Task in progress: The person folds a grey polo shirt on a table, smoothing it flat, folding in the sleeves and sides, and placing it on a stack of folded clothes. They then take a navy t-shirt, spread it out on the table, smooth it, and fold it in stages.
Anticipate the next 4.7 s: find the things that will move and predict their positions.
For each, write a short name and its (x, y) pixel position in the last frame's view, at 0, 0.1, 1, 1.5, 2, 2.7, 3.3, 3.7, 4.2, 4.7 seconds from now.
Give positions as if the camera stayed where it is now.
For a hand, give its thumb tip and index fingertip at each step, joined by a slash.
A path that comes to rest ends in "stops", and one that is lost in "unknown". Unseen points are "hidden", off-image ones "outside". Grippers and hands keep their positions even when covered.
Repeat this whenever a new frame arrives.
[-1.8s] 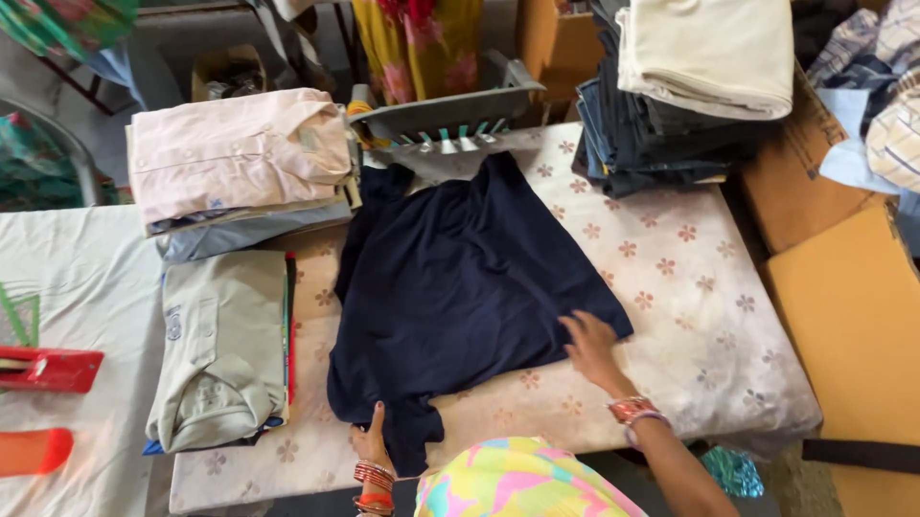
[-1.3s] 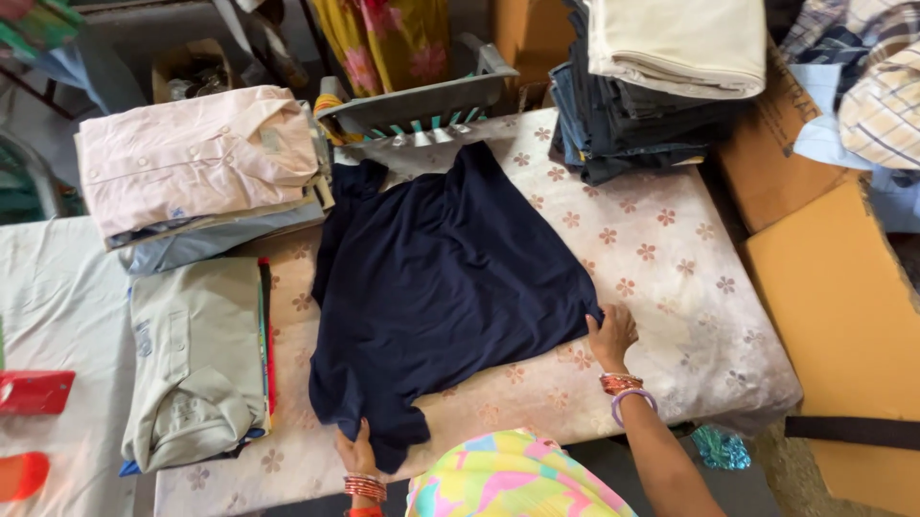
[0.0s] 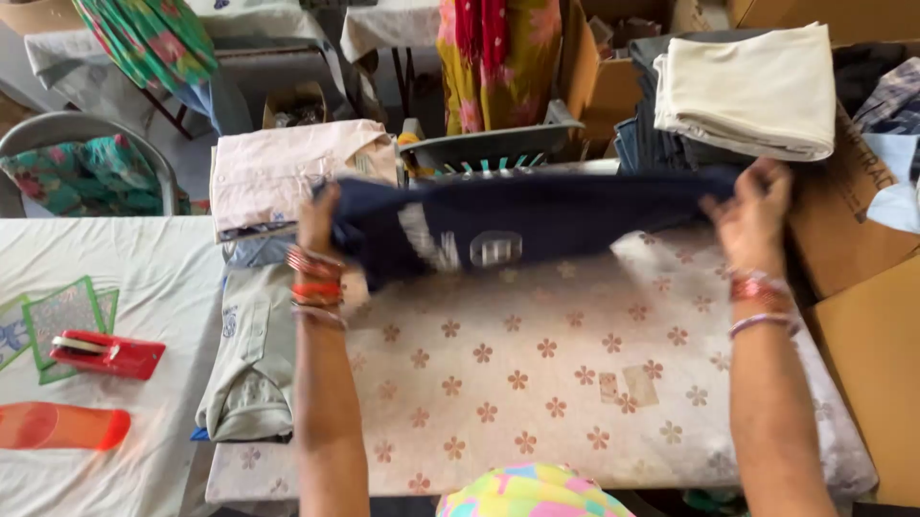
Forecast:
navy t-shirt: (525, 218) (518, 183) (527, 320) (525, 333) (531, 344) (529, 358) (521, 359) (509, 354) (522, 360) (531, 355)
left hand: (336, 185)/(342, 188) (301, 141)/(311, 141) (372, 409)/(374, 394) (374, 447)/(373, 427) (405, 414)/(391, 397) (348, 479)/(338, 481) (366, 390)/(353, 396) (365, 353)/(354, 342) (401, 285)/(393, 280) (402, 278)/(389, 275)
right hand: (743, 172)/(760, 161) (797, 138)/(815, 128) (733, 402)/(737, 394) (723, 445)/(722, 438) (661, 415)/(677, 393) (686, 444)/(707, 418) (630, 461)/(654, 439) (628, 469)/(654, 448) (608, 479)/(637, 458) (610, 474)/(639, 452)

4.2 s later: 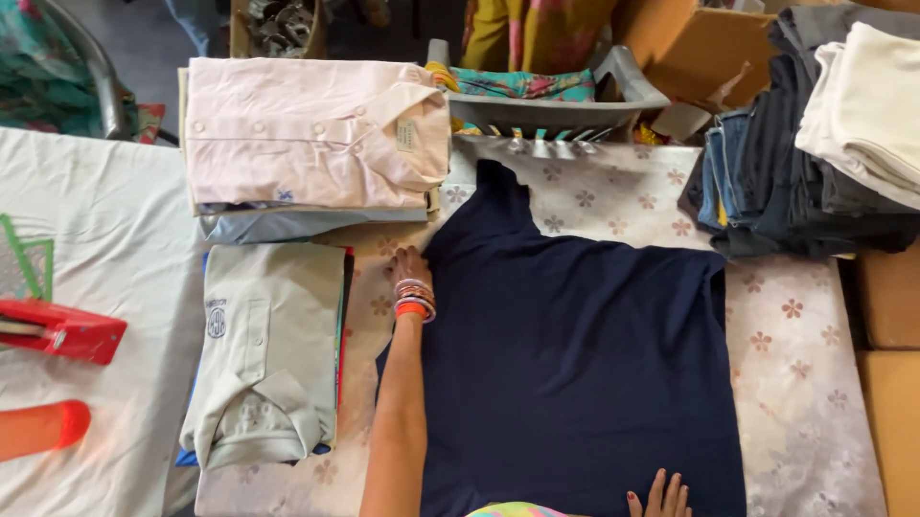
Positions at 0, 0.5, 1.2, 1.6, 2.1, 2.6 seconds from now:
navy t-shirt: (563, 366) (572, 359) (569, 339) (574, 324) (592, 323) (591, 310)
left hand: (423, 260)/(413, 253) (425, 251)/(408, 245) (500, 227)/(531, 210) (514, 226)/(522, 213) (522, 201)/(528, 189) (536, 228)/(531, 200)
right hand: (633, 487)/(664, 469) (639, 486)/(670, 467) (725, 331)/(723, 327) (702, 257)/(715, 256) (727, 253)/(743, 260) (686, 252)/(702, 229)

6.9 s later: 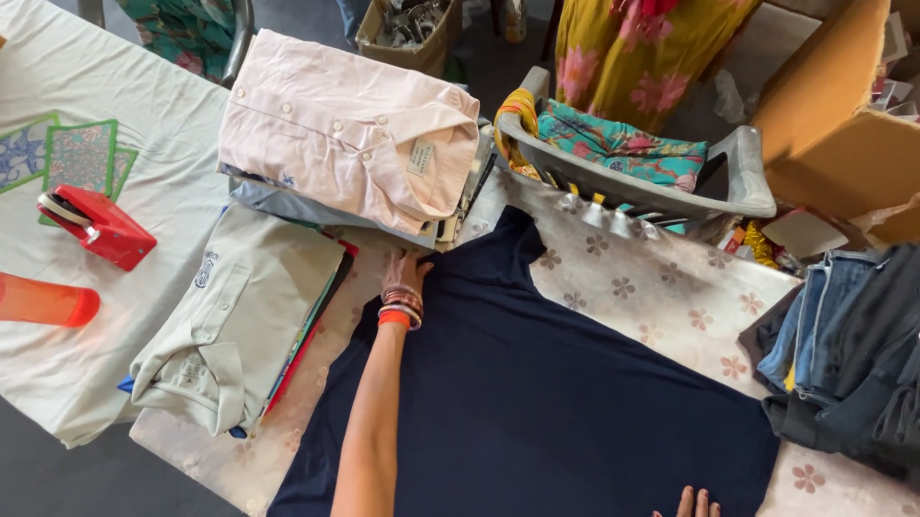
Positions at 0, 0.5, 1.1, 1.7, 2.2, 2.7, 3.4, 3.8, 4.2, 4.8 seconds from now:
navy t-shirt: (525, 416) (528, 413) (518, 457) stops
left hand: (416, 262)/(407, 246) (418, 262)/(408, 248) (451, 297)/(430, 269) (332, 449)/(312, 417) (307, 428)/(291, 423) (317, 443)/(301, 430) (327, 450)/(312, 422) (383, 433)/(377, 390) (359, 410)/(347, 373) (290, 512)/(259, 489)

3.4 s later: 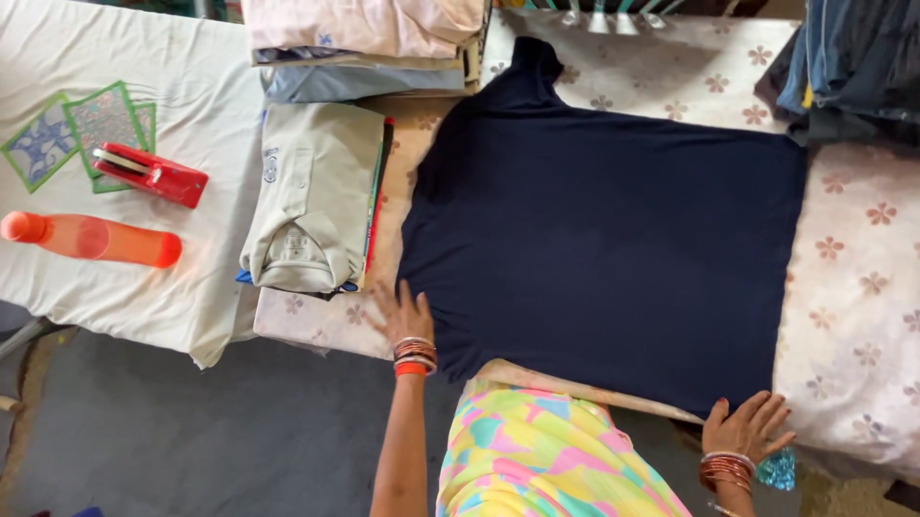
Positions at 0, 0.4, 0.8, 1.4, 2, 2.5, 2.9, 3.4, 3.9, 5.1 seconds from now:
navy t-shirt: (597, 251) (597, 251) (597, 251) (597, 251) (576, 255) (586, 261) (590, 248) (606, 212) stops
left hand: (425, 295)/(404, 278) (468, 269)/(451, 237) (439, 262)/(419, 234) (411, 352)/(378, 343) (412, 354)/(391, 351) (423, 390)/(420, 388) (420, 333)/(419, 325) (427, 186)/(407, 177) (411, 240)/(405, 239) (421, 252)/(407, 242)
right hand: (720, 394)/(768, 385) (681, 367)/(719, 346) (743, 391)/(792, 387) (725, 411)/(765, 411) (723, 410)/(753, 415) (732, 418)/(757, 407) (742, 407)/(734, 393) (762, 265)/(765, 249) (777, 302)/(803, 294) (744, 319)/(775, 322)

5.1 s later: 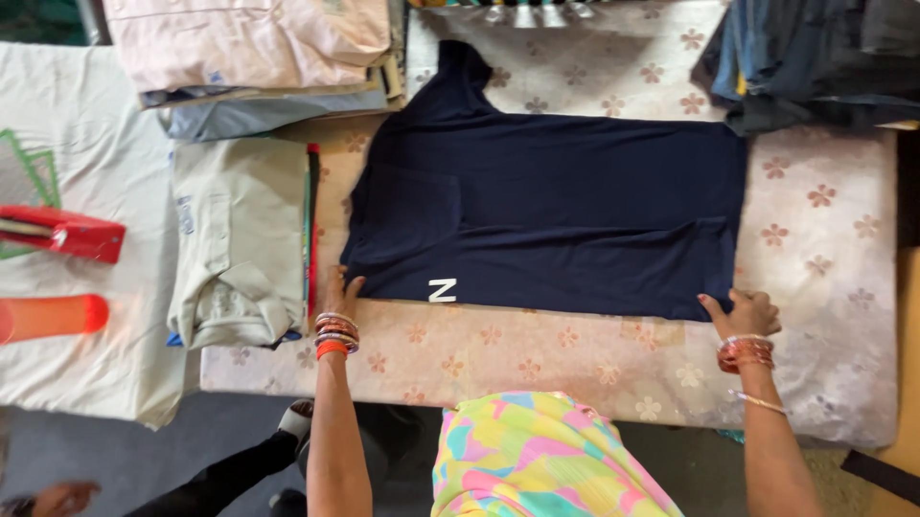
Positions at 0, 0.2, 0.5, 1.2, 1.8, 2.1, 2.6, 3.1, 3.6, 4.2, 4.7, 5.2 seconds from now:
navy t-shirt: (546, 213) (550, 211) (548, 214) (540, 253) (540, 253) (540, 253) (540, 253) (550, 266) (539, 265) (536, 268) (533, 275) (535, 265)
left hand: (359, 277)/(343, 268) (363, 280)/(348, 268) (349, 273)/(341, 265) (391, 313)/(380, 292) (451, 298)/(445, 267) (523, 333)/(522, 297) (405, 321)/(377, 295) (387, 285)/(430, 301) (341, 284)/(383, 288) (392, 299)/(378, 283) (370, 349)/(365, 343) (410, 298)/(396, 271)
right hand: (695, 300)/(726, 298) (703, 303)/(729, 305) (725, 314)/(751, 320) (688, 321)/(722, 304) (677, 293)/(708, 263) (588, 315)/(612, 279) (681, 281)/(718, 255) (455, 248)/(461, 230) (433, 333)/(432, 332) (442, 335)/(433, 333) (447, 336)/(433, 335) (443, 342)/(425, 308)

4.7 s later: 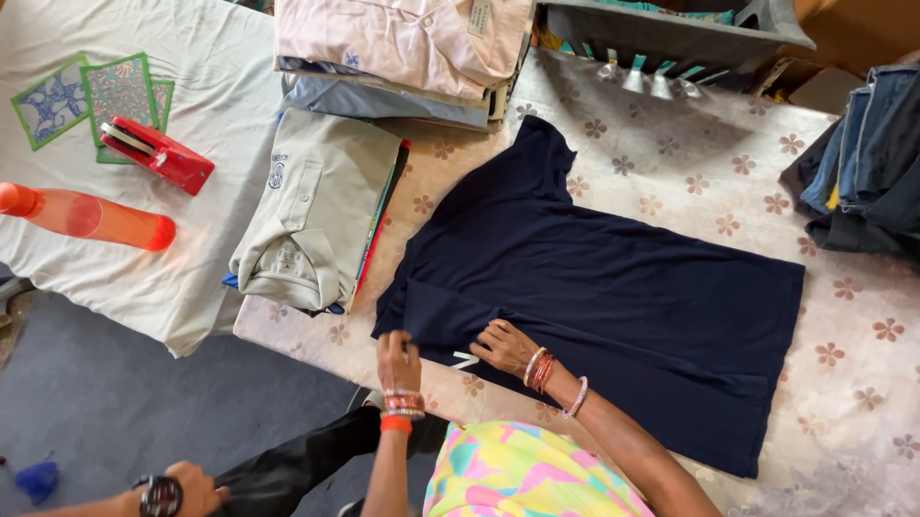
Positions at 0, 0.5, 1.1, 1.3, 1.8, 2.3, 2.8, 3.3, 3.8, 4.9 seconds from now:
navy t-shirt: (586, 316) (590, 307) (590, 307) (590, 307) (594, 307) (582, 333) (589, 335) (591, 346) (592, 337) (584, 330)
left hand: (410, 342)/(408, 334) (460, 304)/(455, 274) (485, 212)/(481, 184) (516, 173)/(508, 133) (527, 174)/(511, 156) (474, 268)/(472, 256) (439, 280)/(452, 281) (450, 220)/(435, 215) (417, 205)/(414, 206) (437, 224)/(438, 213)
right hand: (486, 350)/(473, 345) (481, 355)/(473, 317) (716, 270)/(712, 235) (781, 271)/(767, 229) (768, 268)/(768, 254) (754, 368)/(761, 359) (779, 394)/(760, 379) (762, 350)/(787, 334) (782, 347)/(798, 351) (729, 368)/(728, 364)

